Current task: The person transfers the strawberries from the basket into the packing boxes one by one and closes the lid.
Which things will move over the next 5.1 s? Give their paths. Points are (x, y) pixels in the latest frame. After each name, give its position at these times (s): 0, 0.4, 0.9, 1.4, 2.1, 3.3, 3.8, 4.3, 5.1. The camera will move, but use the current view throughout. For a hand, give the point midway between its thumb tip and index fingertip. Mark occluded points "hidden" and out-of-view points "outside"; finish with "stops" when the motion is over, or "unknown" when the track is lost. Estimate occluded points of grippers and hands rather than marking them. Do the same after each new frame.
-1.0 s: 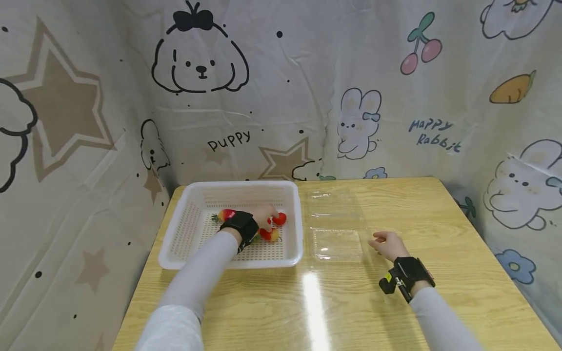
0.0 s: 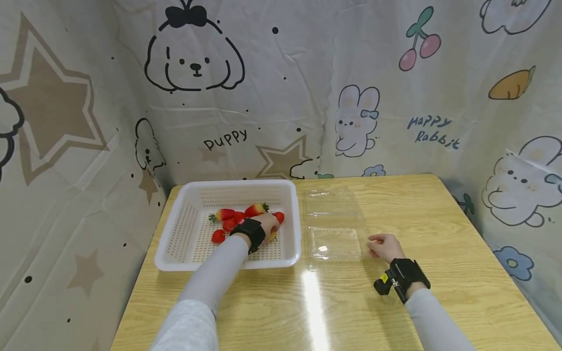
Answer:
red and yellow strawberry with thin stem: (272, 235) (274, 220) (307, 203) (336, 224) hidden (327, 248) stops
left hand: (267, 234) (273, 221) (303, 204) (330, 224) (327, 238) (324, 195) unknown

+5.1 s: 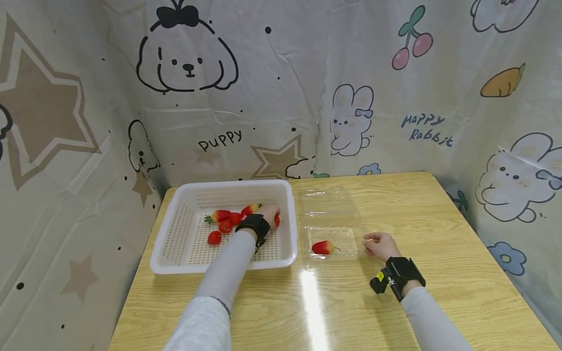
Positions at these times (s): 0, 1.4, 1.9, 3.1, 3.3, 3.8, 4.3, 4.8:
small round red fruit: (276, 220) (271, 218) (268, 208) (339, 212) (343, 225) (341, 243) (340, 245) (336, 247)
left hand: (271, 218) (264, 220) (265, 208) (333, 212) (335, 224) (330, 239) (333, 239) (337, 202)

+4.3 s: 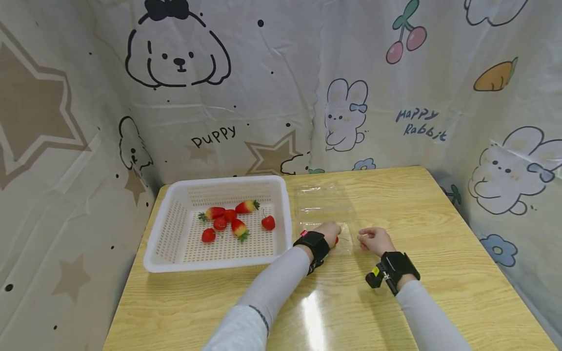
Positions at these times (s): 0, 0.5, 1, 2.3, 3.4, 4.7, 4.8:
small round red fruit: (268, 223) (268, 223) (268, 223) hidden (313, 187) hidden hidden
left hand: (328, 235) (332, 198) (280, 177) unknown

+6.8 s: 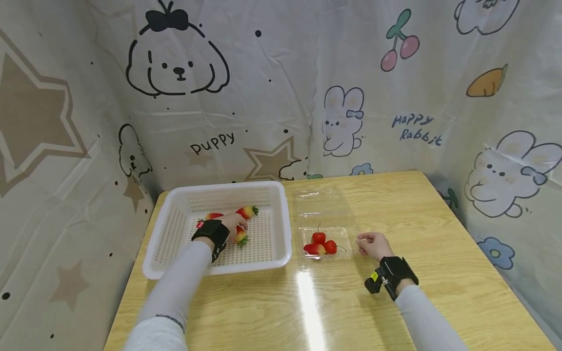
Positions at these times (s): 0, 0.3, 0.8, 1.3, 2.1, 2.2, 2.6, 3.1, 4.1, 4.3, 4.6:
strawberry with green leaves: (240, 235) (241, 234) (246, 231) (268, 200) (334, 209) (339, 213) (343, 236) (340, 239) (335, 241) stops
left hand: (236, 232) (235, 234) (245, 230) (266, 202) (328, 210) (332, 214) (334, 233) (334, 236) (334, 220) (328, 192) (290, 169)

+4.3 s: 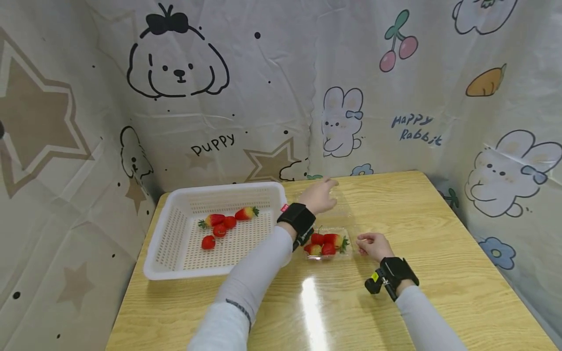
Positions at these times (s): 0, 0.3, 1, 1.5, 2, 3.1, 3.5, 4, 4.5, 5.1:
strawberry with green leaves: (246, 214) (246, 214) (246, 214) (250, 216) (249, 217) (316, 187) (331, 212) (330, 228) (329, 231) (323, 231)
left hand: (327, 192) (290, 169) (254, 204) (250, 214) (246, 216) (312, 186) (326, 212) (320, 224) (320, 233) (319, 214)

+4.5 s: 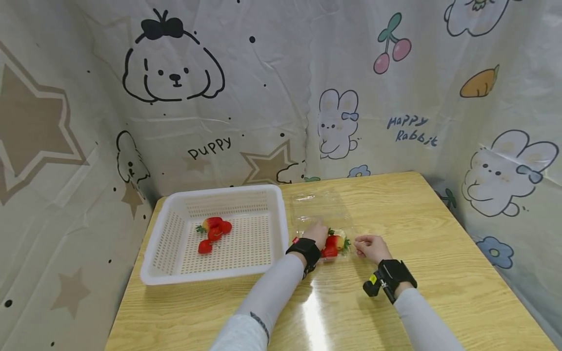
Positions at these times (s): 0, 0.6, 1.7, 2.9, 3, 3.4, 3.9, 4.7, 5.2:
small round red fruit: (226, 227) (226, 227) (227, 227) (237, 204) (244, 195) (289, 188) (319, 214) hidden hidden
left hand: (317, 234) (316, 216) (228, 222) (238, 204) (244, 196) (288, 188) (311, 215) (310, 228) (310, 233)

